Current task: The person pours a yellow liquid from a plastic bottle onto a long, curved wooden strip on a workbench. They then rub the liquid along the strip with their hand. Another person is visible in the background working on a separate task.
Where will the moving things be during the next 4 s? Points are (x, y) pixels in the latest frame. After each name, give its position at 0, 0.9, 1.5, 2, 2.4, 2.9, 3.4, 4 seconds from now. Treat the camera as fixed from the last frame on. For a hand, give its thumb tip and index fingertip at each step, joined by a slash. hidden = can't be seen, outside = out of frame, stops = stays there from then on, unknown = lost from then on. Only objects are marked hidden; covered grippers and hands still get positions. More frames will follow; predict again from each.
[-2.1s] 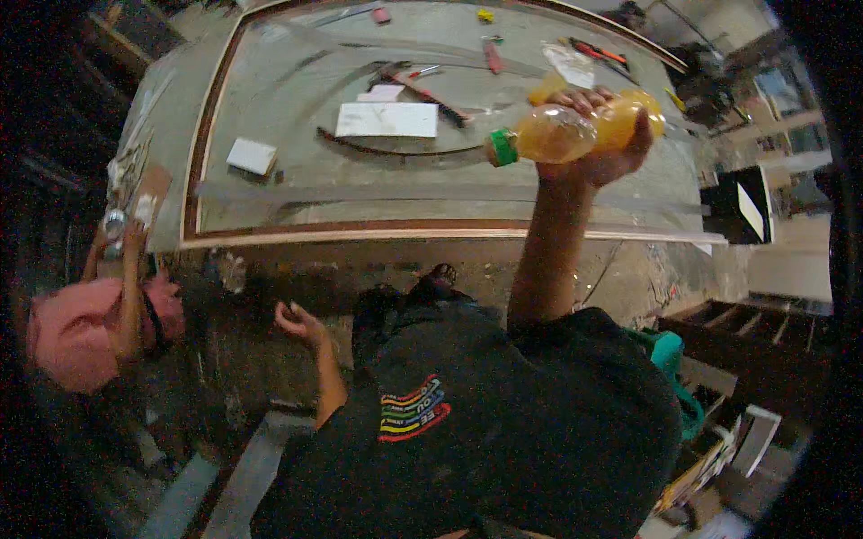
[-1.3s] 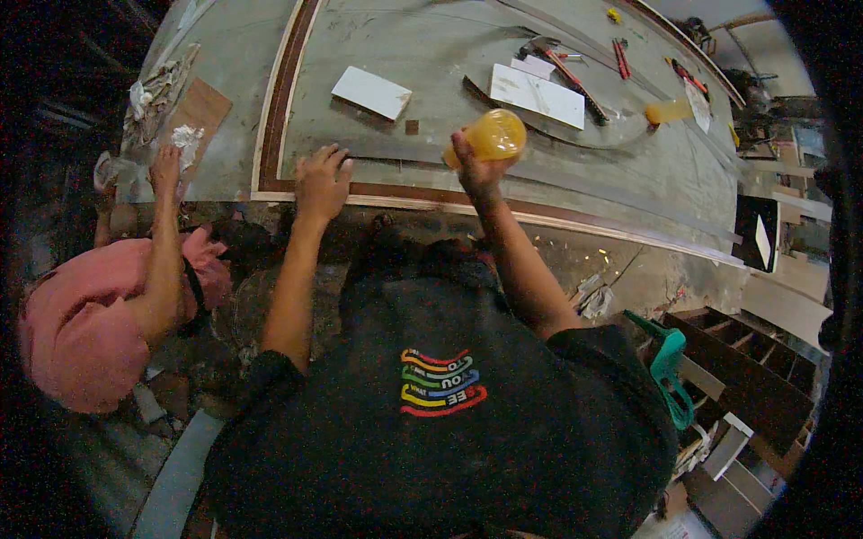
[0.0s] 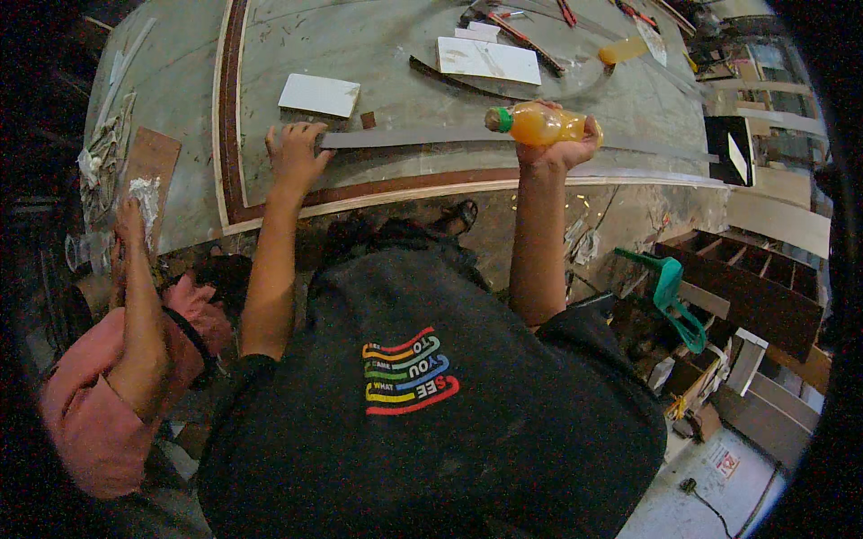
plastic bottle of yellow liquid with green cap: (545, 125) (534, 133) (357, 116) (468, 93) (335, 108) (572, 139) (612, 164) (511, 111)
long thin grey strip: (502, 136) (490, 126) (494, 127) (508, 121) (509, 123) (504, 126) (558, 135) (560, 135)
left hand: (325, 154)/(321, 127) (330, 149)/(335, 123) (313, 157)/(311, 142) (325, 157)/(312, 135) (325, 154)/(306, 135) (352, 147)/(329, 134) (447, 154)/(438, 134) (453, 166)/(432, 133)
right hand: (591, 120)/(563, 105) (568, 118)/(552, 111) (321, 124)/(357, 102) (432, 90)/(473, 80) (307, 133)/(333, 90) (579, 121)/(597, 125) (628, 150)/(637, 159) (477, 108)/(516, 98)

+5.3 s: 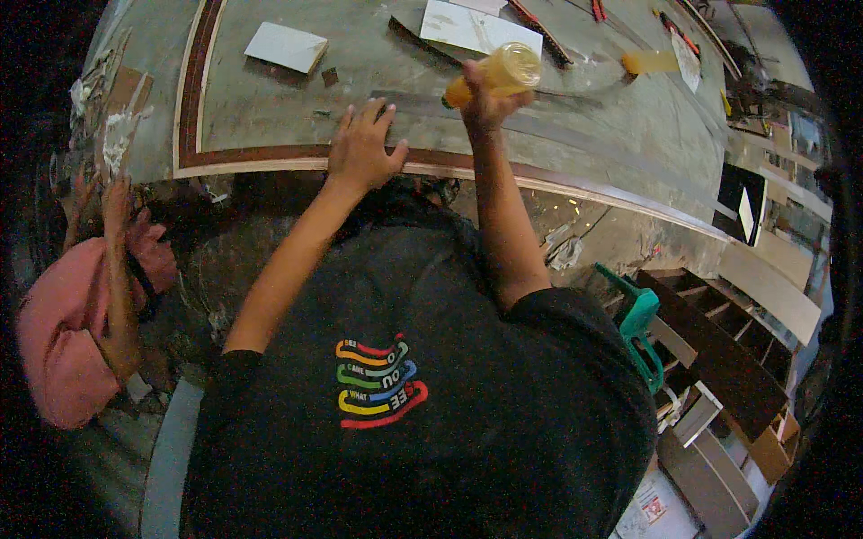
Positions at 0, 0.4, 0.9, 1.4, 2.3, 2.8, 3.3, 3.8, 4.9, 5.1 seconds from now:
plastic bottle of yellow liquid with green cap: (496, 75) (521, 91) (547, 96) (555, 86) (490, 82) (554, 106) (554, 97) (543, 88) (519, 75) (511, 73)
long thin grey strip: (560, 133) (561, 136) (578, 130) (567, 117) (549, 118) (546, 134) (509, 123) stops
right hand: (459, 67)/(514, 64) (480, 81)/(501, 75) (580, 84)/(570, 74) (571, 70)/(576, 71) (446, 78)/(514, 73) (587, 102)/(578, 91) (581, 83)/(560, 75) (572, 77)/(546, 67) (523, 52)/(527, 53) (485, 55)/(520, 56)

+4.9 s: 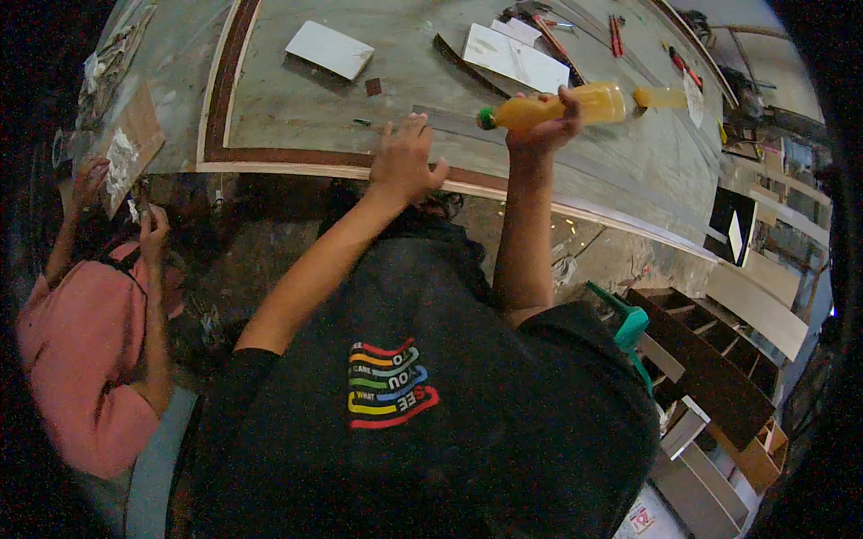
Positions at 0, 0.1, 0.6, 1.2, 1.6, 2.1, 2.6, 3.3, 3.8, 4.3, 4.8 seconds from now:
plastic bottle of yellow liquid with green cap: (556, 109) (548, 106) (497, 99) (554, 123) (576, 137) (598, 133) (511, 98) (512, 95) (528, 104) (578, 151) (586, 145)
left hand: (440, 160)/(425, 126) (440, 161)/(425, 127) (440, 166)/(429, 130) (444, 163)/(433, 131) stops
right hand: (564, 89)/(563, 89) (528, 87)/(556, 91) (448, 89)/(510, 97) (575, 119)/(560, 105) (618, 141)/(591, 121) (647, 147)/(615, 106) (480, 83)/(532, 93) (472, 87)/(528, 91) (503, 97)/(530, 98) (616, 155)/(584, 122) (628, 131)/(602, 115)

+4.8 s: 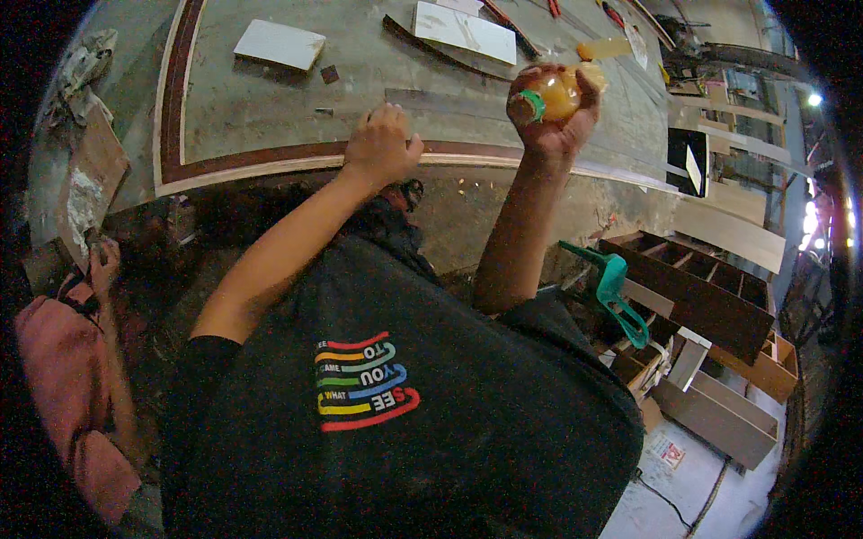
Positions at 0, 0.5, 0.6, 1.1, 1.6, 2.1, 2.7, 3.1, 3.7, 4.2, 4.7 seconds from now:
plastic bottle of yellow liquid with green cap: (556, 94) (588, 81) (591, 81) (607, 90) (588, 91) (605, 110) (623, 117) (620, 116) (602, 99) (618, 137) (635, 159)
right hand: (593, 75)/(567, 64) (632, 84)/(598, 64) (637, 87)/(603, 66) (654, 100)/(625, 50) (637, 85)/(613, 55) (669, 124)/(642, 75) (686, 143)/(657, 85) (683, 140)/(660, 79) (675, 122)/(639, 61) (667, 155)/(641, 103) (668, 166)/(647, 135)

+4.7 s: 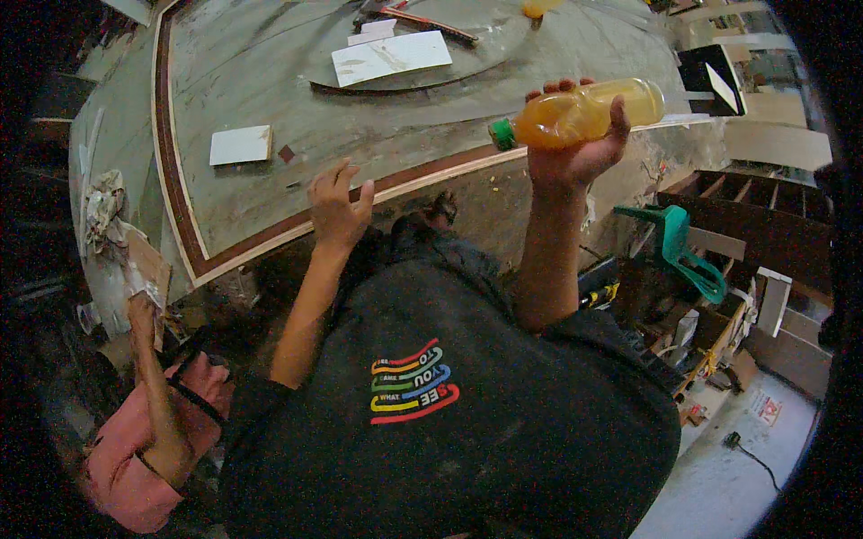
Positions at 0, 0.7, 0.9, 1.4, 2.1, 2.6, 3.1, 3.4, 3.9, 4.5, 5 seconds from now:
plastic bottle of yellow liquid with green cap: (580, 115) (639, 160) (630, 160) (617, 152) (607, 153) (614, 150) (621, 141) (608, 147) (567, 134) (543, 108) (518, 95)
long thin grey strip: (499, 108) (499, 108) (520, 102) (494, 109) (475, 108) stops
left hand: (368, 184)/(354, 166) (405, 137)/(405, 100) (376, 151)/(375, 121) (352, 145)/(343, 111) (571, 201)/(567, 152) (558, 192)/(553, 149) (533, 187)/(518, 143) (497, 176)/(479, 153) (453, 172)/(447, 165) (322, 174)/(303, 171) (260, 167)/(241, 155)
right hand: (623, 105)/(585, 78) (669, 158)/(646, 138) (660, 156)/(636, 137) (654, 152)/(630, 130) (649, 146)/(624, 129) (664, 148)/(630, 120) (679, 158)/(640, 108) (664, 171)/(622, 106) (622, 153)/(569, 95) (609, 92)/(548, 67) (572, 68)/(515, 59)

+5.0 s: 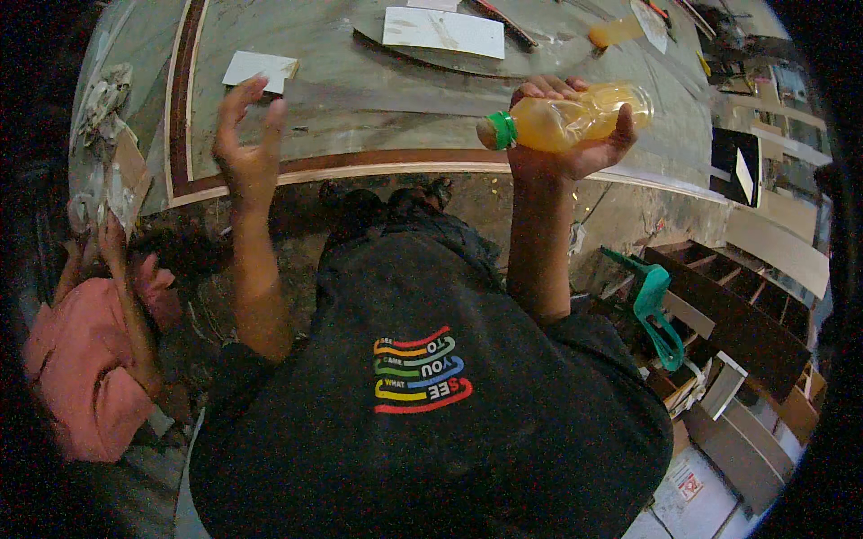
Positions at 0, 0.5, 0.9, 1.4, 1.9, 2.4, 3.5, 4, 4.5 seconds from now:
plastic bottle of yellow liquid with green cap: (572, 120) (518, 101) (515, 103) (520, 105) (419, 63) (333, 79) (340, 74) (353, 85) (344, 88)
long thin grey strip: (506, 108) (467, 103) (445, 102) (459, 106) (464, 107) (444, 105) (430, 112) (438, 115) (429, 115)
left hand: (275, 101)/(259, 81) (290, 111)/(280, 95) (291, 117)/(275, 99) (304, 105)/(294, 87) (301, 121)/(298, 102) (306, 123)/(304, 110) (314, 116)/(298, 94) stops
right hand: (635, 116)/(584, 84) (579, 76)/(529, 66) (573, 76)/(523, 68) (582, 85)/(530, 70) (387, 54)/(411, 48) (298, 90)/(317, 78) (306, 88)/(332, 73) (314, 100)/(336, 84) (302, 109)/(328, 86)

